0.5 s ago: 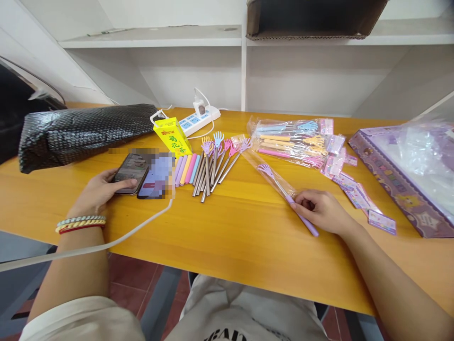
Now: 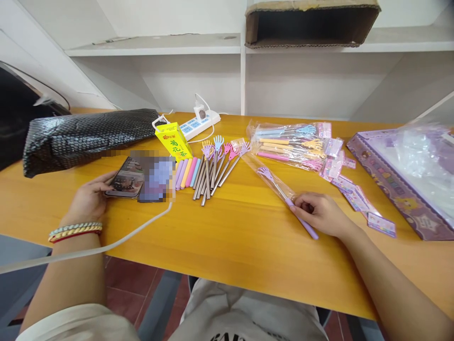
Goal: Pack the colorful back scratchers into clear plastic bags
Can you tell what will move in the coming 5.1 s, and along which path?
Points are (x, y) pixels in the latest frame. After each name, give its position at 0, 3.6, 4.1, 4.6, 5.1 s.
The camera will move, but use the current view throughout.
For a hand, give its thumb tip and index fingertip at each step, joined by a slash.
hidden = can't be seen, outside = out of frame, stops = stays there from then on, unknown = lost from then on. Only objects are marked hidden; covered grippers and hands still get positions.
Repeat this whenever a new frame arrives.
black smartphone: (129, 177) hidden hidden (112, 190) (112, 190)
purple back scratcher: (287, 201) (289, 198) (288, 200) (287, 196) (271, 157)
clear plastic bag: (271, 180) (273, 179) (272, 179) (269, 178) (249, 120)
right hand: (293, 209)/(297, 213) (293, 205)/(298, 209) (293, 208)/(299, 210) (290, 203)/(297, 206) (279, 187)/(282, 187)

